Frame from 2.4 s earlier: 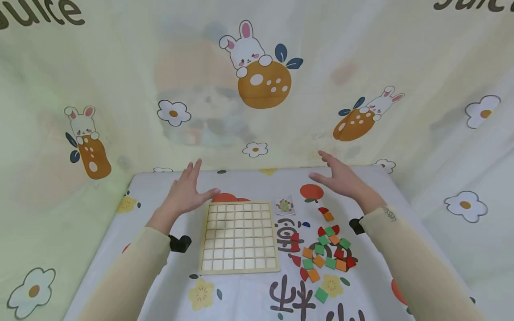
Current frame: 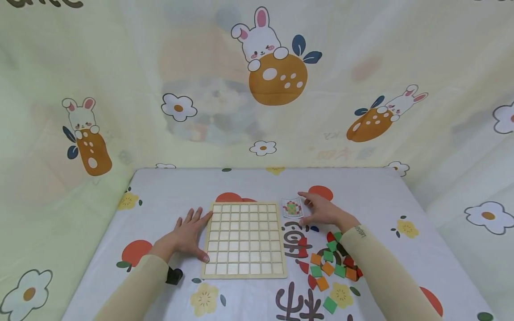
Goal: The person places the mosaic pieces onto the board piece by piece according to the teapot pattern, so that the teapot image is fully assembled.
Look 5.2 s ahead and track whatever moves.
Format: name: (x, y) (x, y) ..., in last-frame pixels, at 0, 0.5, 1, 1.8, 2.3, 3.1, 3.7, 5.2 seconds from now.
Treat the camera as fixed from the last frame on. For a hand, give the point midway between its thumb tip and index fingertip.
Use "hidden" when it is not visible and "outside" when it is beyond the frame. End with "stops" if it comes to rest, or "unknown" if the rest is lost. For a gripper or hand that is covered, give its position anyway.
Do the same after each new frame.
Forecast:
teapot pattern card: (292, 208) (292, 208) (292, 210) (292, 219) stops
right hand: (304, 206) (303, 206) (303, 207) (303, 216) (303, 217) (316, 214) (321, 227) (321, 224)

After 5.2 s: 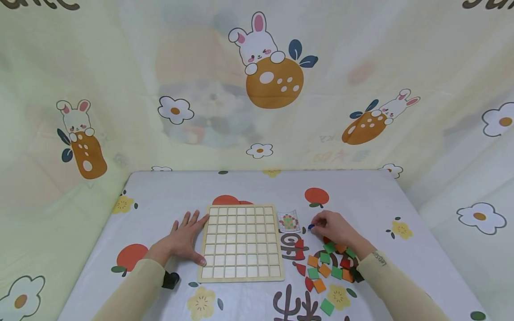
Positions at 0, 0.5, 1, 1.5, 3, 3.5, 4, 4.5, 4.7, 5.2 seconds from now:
blue semicircle piece: (311, 226) (302, 219) (284, 215) (269, 211) (245, 212) stops
right hand: (317, 225) (309, 220) (292, 215) (278, 211) (254, 210) (251, 211) (252, 212) (253, 210) (253, 209) (266, 203)

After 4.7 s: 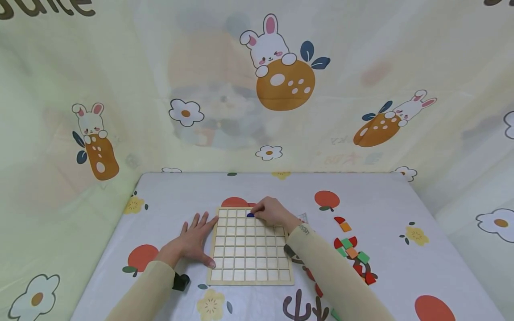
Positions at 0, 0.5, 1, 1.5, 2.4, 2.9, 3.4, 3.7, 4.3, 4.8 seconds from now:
red quarter-circle piece: (339, 220) (339, 220) (339, 220) (339, 220) (335, 217) (333, 217) (322, 208) (304, 207) (252, 222) (245, 222)
right hand: (261, 211) (275, 205) (315, 207) (345, 213) (339, 217) (339, 218) (328, 208) (309, 208) (260, 225) (255, 227)

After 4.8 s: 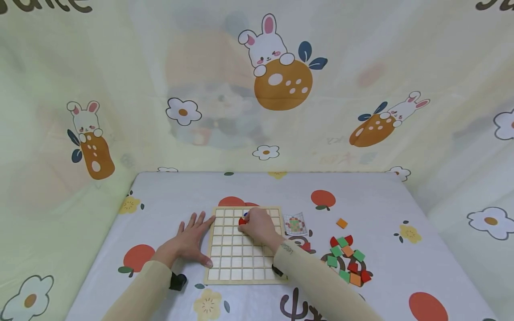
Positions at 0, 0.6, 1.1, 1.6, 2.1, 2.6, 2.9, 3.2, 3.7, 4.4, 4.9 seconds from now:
orange square piece: (342, 224) (342, 224) (342, 224) (342, 224) (342, 224) (342, 224) (342, 224) (342, 224) (342, 224) (343, 224) (331, 219)
right hand: (252, 227) (249, 223) (246, 218) (247, 219) (254, 212) (306, 204) (329, 209) (345, 216) (349, 223) (350, 223) (339, 219)

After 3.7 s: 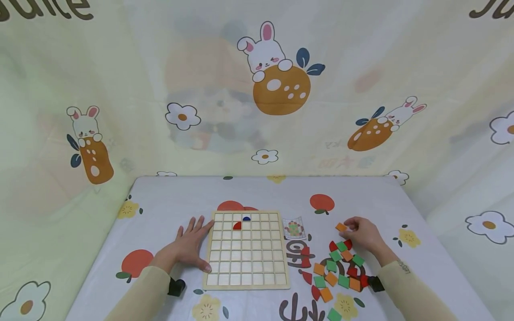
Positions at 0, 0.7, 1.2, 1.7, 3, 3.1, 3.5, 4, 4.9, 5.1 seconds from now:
orange square piece: (341, 227) (342, 227) (330, 223) (299, 217) (251, 224) (250, 225) (249, 225) stops
right hand: (348, 226) (349, 227) (338, 223) (307, 216) (260, 223) (260, 223) (259, 224) (257, 224) (259, 221) (267, 216)

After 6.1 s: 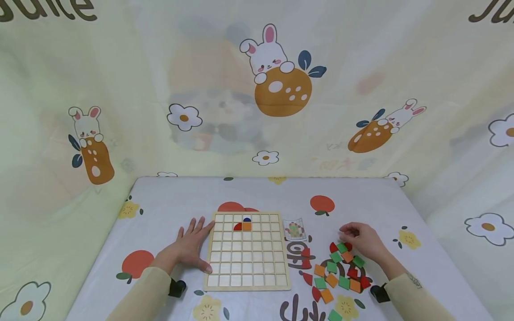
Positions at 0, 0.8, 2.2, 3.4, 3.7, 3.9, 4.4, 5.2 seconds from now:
red quarter-circle piece: (349, 246) (349, 243) (310, 224) (262, 224) (258, 224) stops
right hand: (345, 231) (353, 241) (317, 223) (269, 222) (266, 223) (264, 224) (263, 224) (267, 226)

